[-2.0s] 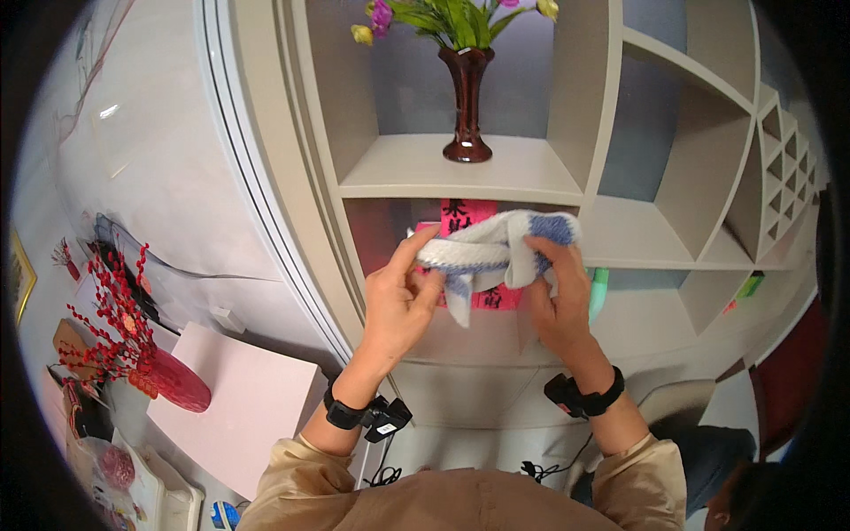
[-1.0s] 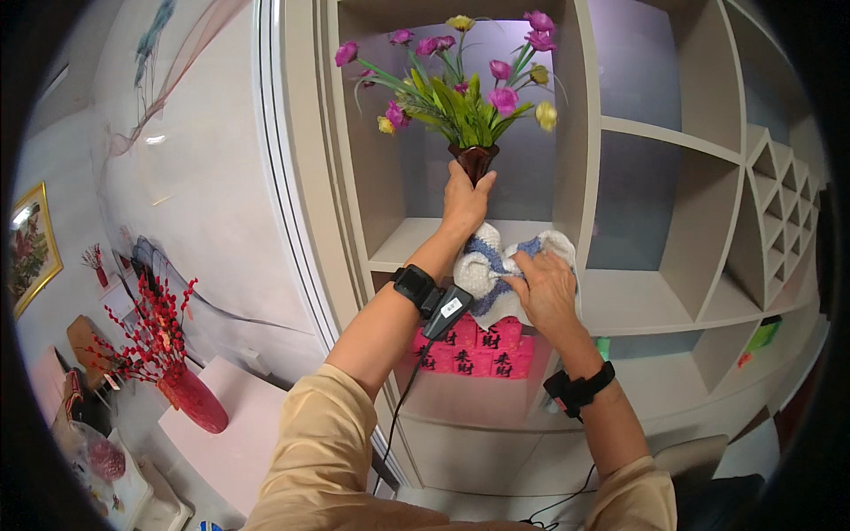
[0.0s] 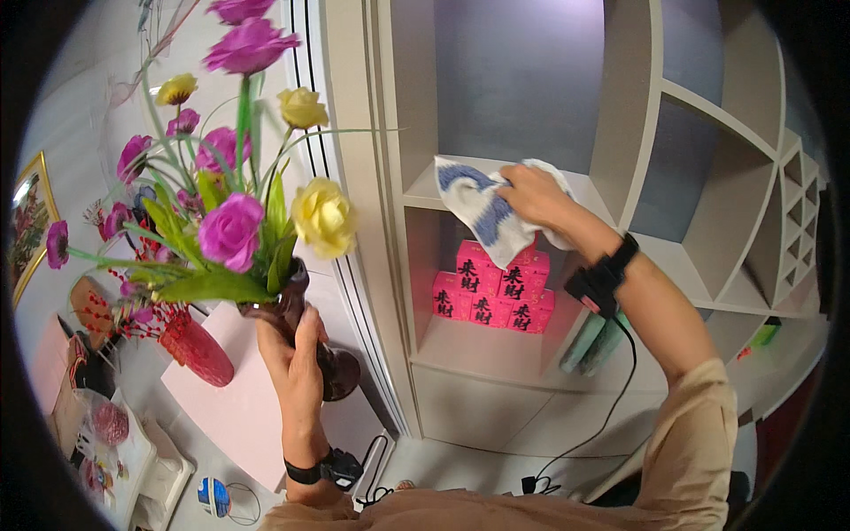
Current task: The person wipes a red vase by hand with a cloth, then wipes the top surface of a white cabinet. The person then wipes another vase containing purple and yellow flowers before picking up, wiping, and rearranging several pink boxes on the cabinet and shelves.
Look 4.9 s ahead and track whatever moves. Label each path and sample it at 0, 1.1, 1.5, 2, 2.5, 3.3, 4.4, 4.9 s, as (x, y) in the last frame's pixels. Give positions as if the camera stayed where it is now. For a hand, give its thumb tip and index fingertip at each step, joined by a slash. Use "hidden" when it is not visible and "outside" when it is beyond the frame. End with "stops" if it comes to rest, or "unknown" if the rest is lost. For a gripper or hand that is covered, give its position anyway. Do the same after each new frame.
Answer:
white and blue striped cloth: (491, 210) (536, 214) (503, 162) (481, 51) (476, 25) (554, 25) (551, 189) (493, 374)
brown vase with purple and yellow flowers: (272, 295) (314, 315) (302, 319) (284, 317) (271, 316) (275, 318) (336, 310) (441, 333)
left hand: (308, 310)/(299, 299) (336, 327)/(321, 307) (318, 332)/(298, 307) (306, 326)/(287, 307) (305, 320)/(289, 313) (302, 324)/(302, 321) (367, 336)/(361, 322) (465, 355)/(458, 341)
right hand: (500, 191)/(507, 186) (531, 204)/(551, 192) (505, 147)/(498, 120) (473, 63)/(463, 14) (472, 30)/outside (542, 38)/(547, 23) (555, 207)/(570, 199) (513, 368)/(522, 320)

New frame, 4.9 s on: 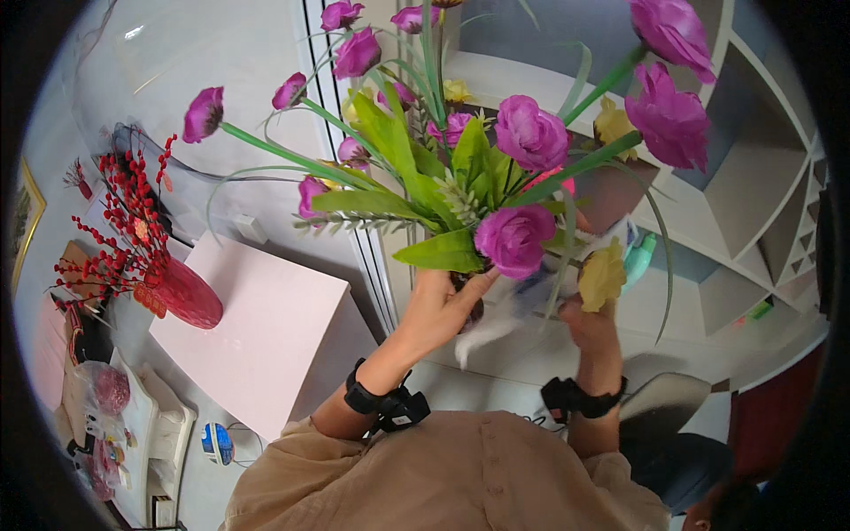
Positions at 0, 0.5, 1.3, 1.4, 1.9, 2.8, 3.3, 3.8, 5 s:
white and blue striped cloth: (525, 303) (522, 326) (560, 296) (559, 302) (569, 313) (517, 332) (533, 302) (520, 316) (491, 334)
brown vase with purple and yellow flowers: (467, 252) (518, 285) (523, 279) (524, 281) (514, 296) (491, 279) (476, 279) (461, 270) (502, 253)
left hand: (491, 279)/(482, 262) (533, 321)/(535, 276) (551, 307)/(548, 283) (552, 320)/(552, 281) (523, 349)/(525, 327) (492, 299)/(503, 288) (503, 322)/(513, 302) (489, 300)/(492, 273) (515, 298)/(526, 238)
right hand: (549, 297)/(559, 242) (538, 278)/(542, 257) (558, 275)/(558, 254) (565, 282)/(560, 264) (569, 303)/(558, 284) (560, 313)/(534, 297) (566, 288)/(536, 279) (553, 276)/(529, 266) (500, 308)/(493, 288)

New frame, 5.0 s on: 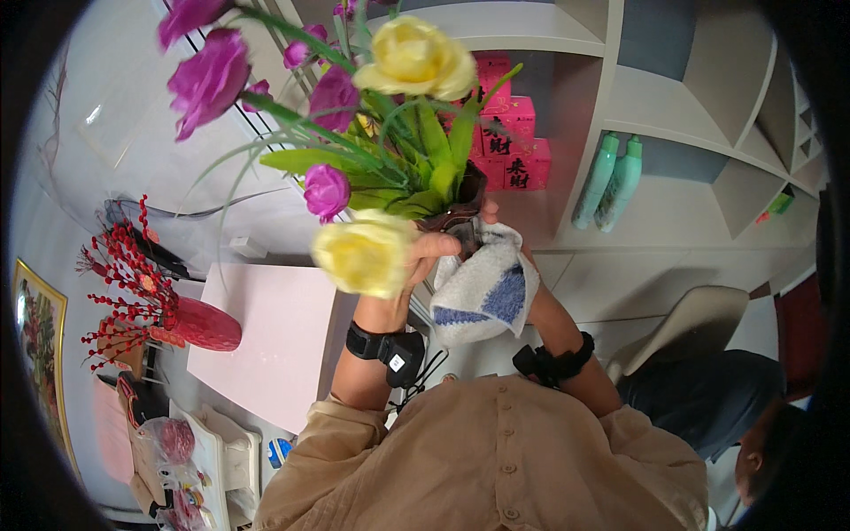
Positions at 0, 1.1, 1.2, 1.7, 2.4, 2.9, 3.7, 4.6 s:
white and blue striped cloth: (483, 285) (513, 248) (516, 248) (522, 256) (532, 231) (544, 251) (553, 257) (538, 259)
brown vase with purple and yellow flowers: (441, 202) (450, 149) (448, 147) (484, 164) (479, 117) outside outside outside
left hand: (460, 245)/(472, 178) (492, 169)/(444, 106) (489, 165)/(441, 103) (524, 182)/(505, 159) (522, 128)/(459, 73) outside outside (450, 123)/(430, 107)
right hand: (483, 257)/(475, 237) (504, 229)/(498, 210) (507, 228)/(501, 210) (516, 195)/(489, 193) (527, 211)/(510, 198) (555, 232)/(529, 216) (554, 237)/(538, 220) (536, 249)/(534, 234)

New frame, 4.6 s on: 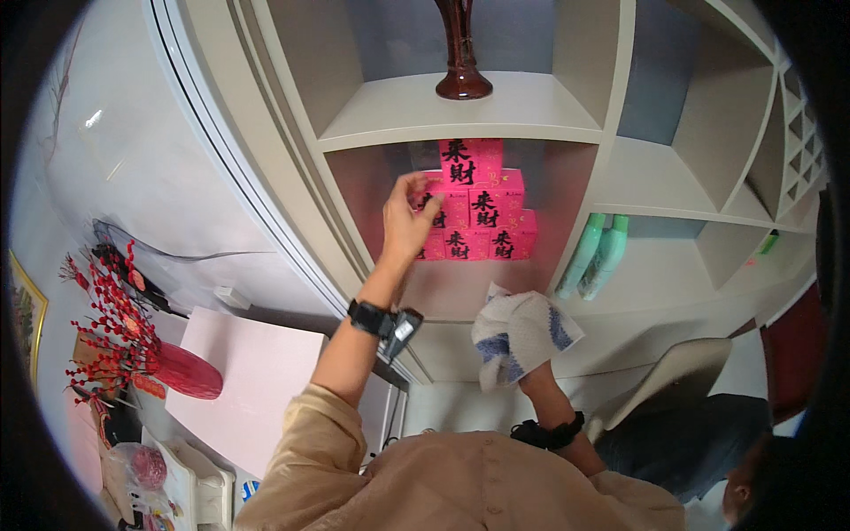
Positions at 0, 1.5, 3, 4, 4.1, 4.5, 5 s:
white and blue striped cloth: (521, 332) (532, 356) (451, 353) (485, 329) (490, 325) (486, 355) (469, 367)
pink box with black characters: (470, 162) (490, 156) (414, 338) (417, 341) (417, 336) (418, 315) (405, 313)
left hand: (441, 198)/(423, 180) (496, 165)/(446, 133) (443, 352)/(410, 325) (380, 317)/(409, 303) (374, 316)/(408, 303) (367, 314)/(399, 290) (365, 316)/(394, 297)
right hand: (519, 323)/(518, 306) (551, 340)/(542, 330) (445, 350)/(438, 331) (494, 310)/(462, 312) (489, 302)/(459, 302) (451, 358)/(456, 325) (475, 342)/(458, 331)

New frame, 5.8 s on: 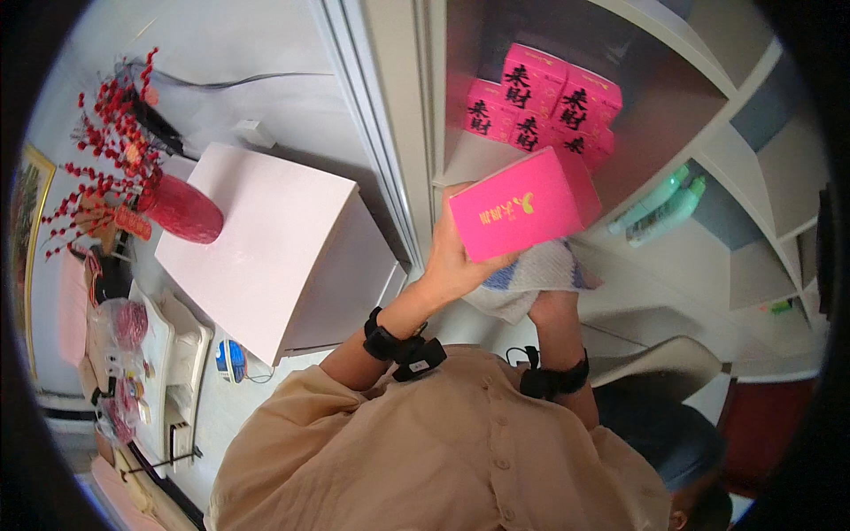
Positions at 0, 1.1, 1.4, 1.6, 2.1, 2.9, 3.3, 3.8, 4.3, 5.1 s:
white and blue striped cloth: (531, 276) (535, 268) (532, 269) (543, 273) (569, 288) (585, 289) (623, 235) (592, 222) (533, 214) (546, 260)
pink box with black characters: (523, 206) (268, 197) (257, 205) stops
pink box with black characters: (533, 80) (533, 80) (533, 80) (533, 80) (533, 80) (532, 77) (547, 181) (512, 199) (491, 184) (472, 219)
left hand: (524, 250)/(491, 188) (285, 221)/(245, 209) (274, 203)/(204, 196) (357, 175)/(313, 145) (538, 106)/(507, 62) (533, 102)/(494, 67) (537, 212)/(511, 165) (512, 235)/(477, 182) (467, 183)/(467, 167) (426, 180)/(463, 173)
right hand: (562, 237)/(535, 220) (563, 249)/(545, 232) (554, 251)/(538, 238) (565, 256)/(548, 240) (597, 277)/(585, 261) (609, 278)/(600, 264) (611, 232)/(620, 192) (572, 223)/(586, 195) (513, 233)/(522, 188) (532, 253)/(530, 233)

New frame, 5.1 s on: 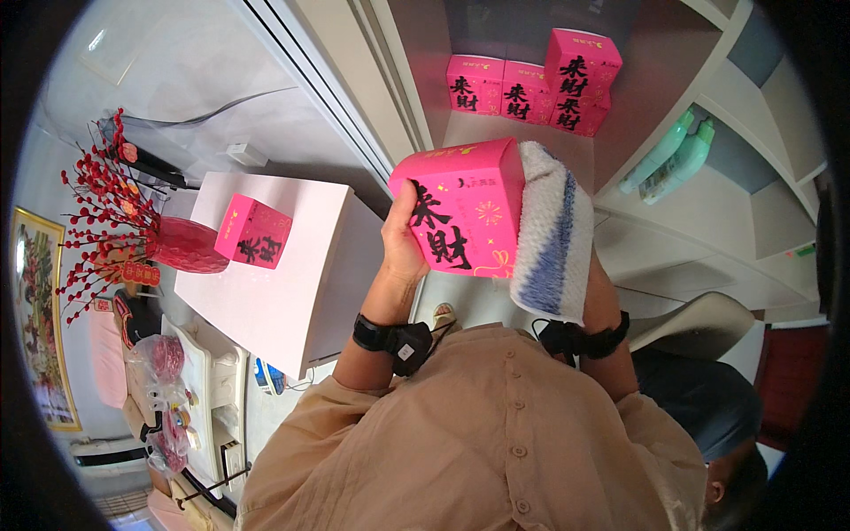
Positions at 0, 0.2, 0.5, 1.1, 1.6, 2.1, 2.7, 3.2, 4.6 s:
white and blue striped cloth: (551, 236) (548, 242) (515, 257) (542, 228) (517, 263) (509, 243) (523, 239) (596, 157) (509, 218)
pink box with black characters: (460, 210) (466, 192) (437, 172) (457, 153) (457, 177) (219, 306) (237, 293) stops
pink box with black characters: (582, 65) (582, 65) (582, 65) (582, 65) (582, 65) (582, 65) (582, 65) (582, 65) (552, 153)
left hand: (401, 179)/(442, 161) (382, 173)/(440, 150) (376, 172)/(424, 146) (454, 185)/(419, 167) (468, 232)/(396, 199) (223, 326)/(197, 327) (241, 292)/(191, 303) (532, 119)/(515, 84) (509, 206)/(486, 169)
right hand: (534, 231)/(530, 209) (529, 245)/(523, 218) (501, 243)/(492, 217) (493, 244)/(497, 202) (519, 211)/(506, 204) (515, 212)/(501, 202) (521, 224)/(514, 208) (579, 135)/(579, 126) (494, 222)/(505, 165)

